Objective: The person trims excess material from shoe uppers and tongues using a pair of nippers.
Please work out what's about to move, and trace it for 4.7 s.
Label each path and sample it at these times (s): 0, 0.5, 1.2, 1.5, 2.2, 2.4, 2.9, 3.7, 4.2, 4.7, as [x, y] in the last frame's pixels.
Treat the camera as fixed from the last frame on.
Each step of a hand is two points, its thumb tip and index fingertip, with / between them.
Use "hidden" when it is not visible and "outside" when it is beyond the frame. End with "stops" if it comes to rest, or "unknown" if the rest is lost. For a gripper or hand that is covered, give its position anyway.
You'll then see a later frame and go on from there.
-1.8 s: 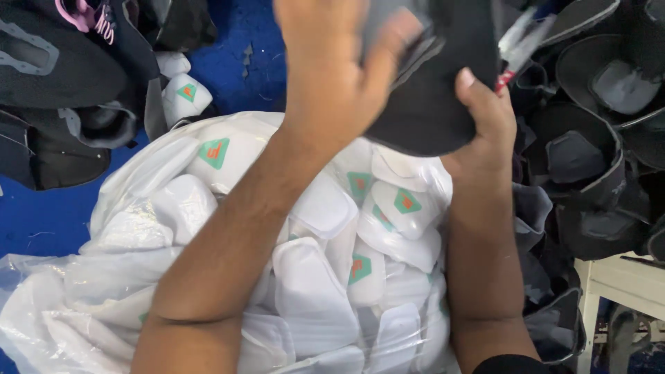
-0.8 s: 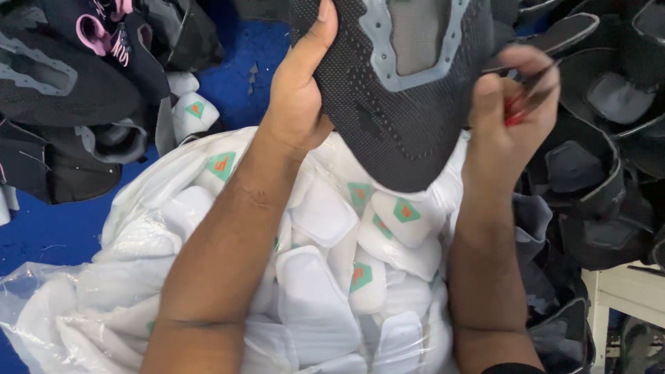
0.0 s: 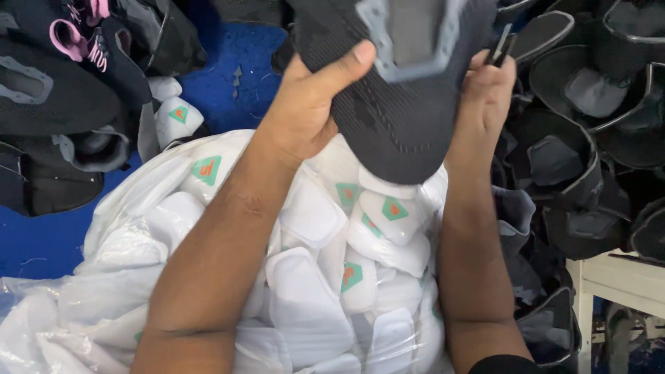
red-handled nippers: [500, 52] [433, 83] [417, 90] [408, 94] [421, 91] [407, 100] [511, 88] [448, 68] [446, 70] [434, 82]
black knit shoe upper with grey trim: [400, 68] [364, 60] [359, 61] [362, 68] [368, 69] [363, 70] [397, 84] [354, 76] [369, 82] [370, 85]
left hand: [363, 53]/[366, 34] [341, 40]/[344, 29] [358, 50]/[354, 47] [353, 43]/[367, 47] [345, 36]/[351, 56] [358, 46]/[369, 51] [348, 84]/[378, 56] [284, 8]/[297, 1] [315, 18]/[337, 13] [327, 23]/[351, 17]
right hand: [499, 74]/[478, 69] [415, 85]/[440, 81] [397, 96]/[423, 103] [387, 100]/[416, 105] [403, 96]/[428, 108] [388, 105]/[416, 110] [500, 82]/[466, 85] [464, 85]/[449, 84] [440, 86]/[440, 99] [417, 87]/[431, 101]

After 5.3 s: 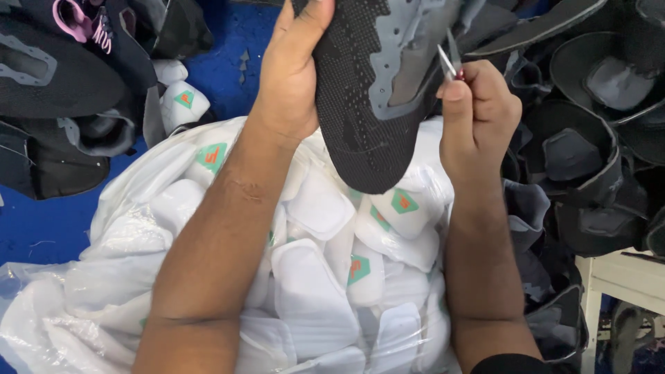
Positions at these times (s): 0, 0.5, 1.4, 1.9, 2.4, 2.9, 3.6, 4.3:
red-handled nippers: [453, 69] [458, 75] [426, 148] [403, 184] [391, 205] [489, 83] [545, 70] [513, 78]
black knit shoe upper with grey trim: [379, 73] [389, 73] [317, 33] [309, 29] [326, 36] [384, 69] [421, 62] outside
left hand: [327, 0]/outside [351, 7]/[382, 5] outside outside outside outside [314, 14]/outside outside
right hand: [455, 80]/[448, 96] [439, 80]/[456, 96] [393, 157]/[370, 151] [368, 197]/[336, 182] [346, 227]/[307, 216] [445, 88]/[459, 74] [511, 60]/[510, 40] [488, 65]/[462, 63]

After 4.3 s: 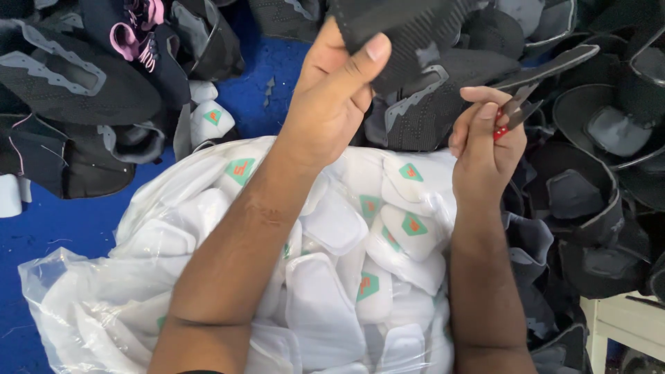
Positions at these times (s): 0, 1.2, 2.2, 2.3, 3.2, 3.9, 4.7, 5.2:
red-handled nippers: [511, 116] [542, 119] [590, 170] [618, 156] [519, 122] [594, 106] [520, 99] [486, 96]
black knit shoe upper with grey trim: [405, 31] [437, 107] [447, 138] [448, 133] [431, 113] [455, 250] hidden hidden
left hand: [374, 44]/[386, 19] [409, 85]/[424, 73] [428, 131]/[433, 134] [428, 129]/[423, 135] [412, 96]/[418, 99] [485, 207]/[498, 209] [421, 112]/[412, 76] [400, 147]/[405, 104]
right hand: [490, 104]/[467, 101] [521, 121]/[481, 118] [536, 132]/[552, 119] [585, 119]/[573, 117] [500, 110]/[506, 105] [599, 76]/[575, 81] [567, 85]/[563, 81] [451, 95]/[472, 88]

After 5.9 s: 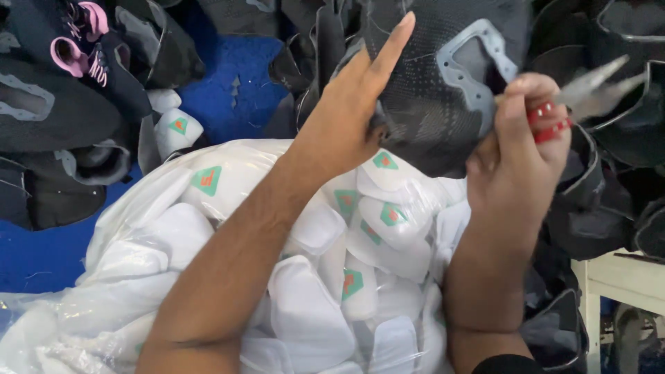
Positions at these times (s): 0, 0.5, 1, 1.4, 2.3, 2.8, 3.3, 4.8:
red-handled nippers: [566, 107] [522, 139] [521, 153] [510, 86] [426, 90] [410, 97] [392, 105] [411, 104]
black knit shoe upper with grey trim: [447, 83] [416, 150] [258, 114] [307, 90] [286, 20] [325, 23] [328, 24] [349, 30]
right hand: [517, 99]/[519, 101] [495, 138]/[484, 147] [542, 135]/[510, 119] [470, 83]/[477, 76] [410, 91]/[409, 80] [383, 101]/[396, 114] [374, 106]/[401, 111] [399, 110]/[413, 114]

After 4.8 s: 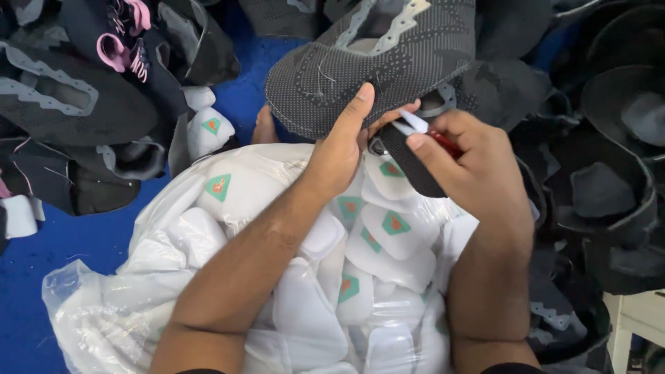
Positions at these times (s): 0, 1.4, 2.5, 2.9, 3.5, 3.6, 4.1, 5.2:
red-handled nippers: [428, 133] [533, 162] [441, 172] [474, 164] [466, 196] [458, 197] [459, 190] [419, 179]
black knit shoe upper with grey trim: [374, 62] [435, 149] [400, 137] [394, 138] [407, 147] [411, 151] [409, 146] [412, 151]
left hand: [362, 90]/[409, 97] [400, 111]/[439, 118] [374, 174]/[382, 153] [370, 170]/[374, 148] [386, 181]/[388, 162] [397, 191]/[407, 165] [404, 175]/[365, 124] [390, 167]/[397, 174]
right hand: [415, 139]/[430, 142] [491, 147]/[505, 166] [428, 175]/[443, 172] [476, 173]/[473, 172] [422, 189]/[444, 181] [414, 193]/[437, 178] [432, 175]/[439, 178] [417, 184]/[431, 193]

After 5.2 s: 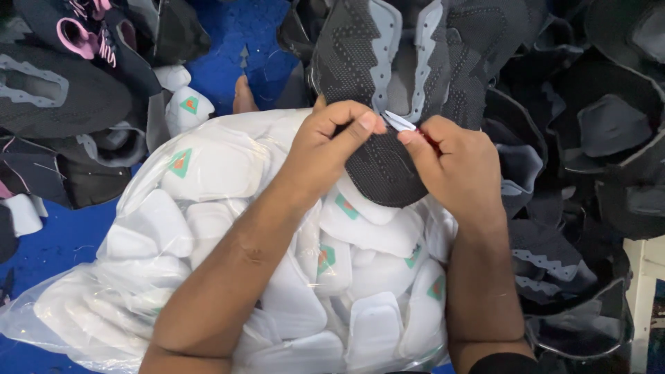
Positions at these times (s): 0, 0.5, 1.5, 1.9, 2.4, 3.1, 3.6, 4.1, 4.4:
red-handled nippers: [407, 128] [411, 130] [479, 103] [529, 112] [552, 124] [441, 130] [437, 140] [442, 133] [453, 135]
black knit shoe upper with grey trim: [393, 93] [391, 91] [381, 87] [402, 107] [359, 78] [378, 101] [393, 110] [381, 108] [400, 116]
left hand: [366, 117]/[376, 125] [359, 111]/[370, 123] [345, 110]/[314, 36] [344, 137]/[368, 109] [314, 85]/[337, 62] [336, 103]/[359, 83] [359, 124]/[376, 101] [345, 113]/[365, 95] [372, 146]/[386, 120]
right hand: [404, 135]/[423, 143] [406, 138]/[423, 147] [447, 102]/[463, 119] [478, 113]/[500, 132] [500, 101]/[520, 98] [426, 134]/[440, 140] [417, 148]/[439, 154] [431, 139]/[446, 155] [434, 138]/[447, 156]

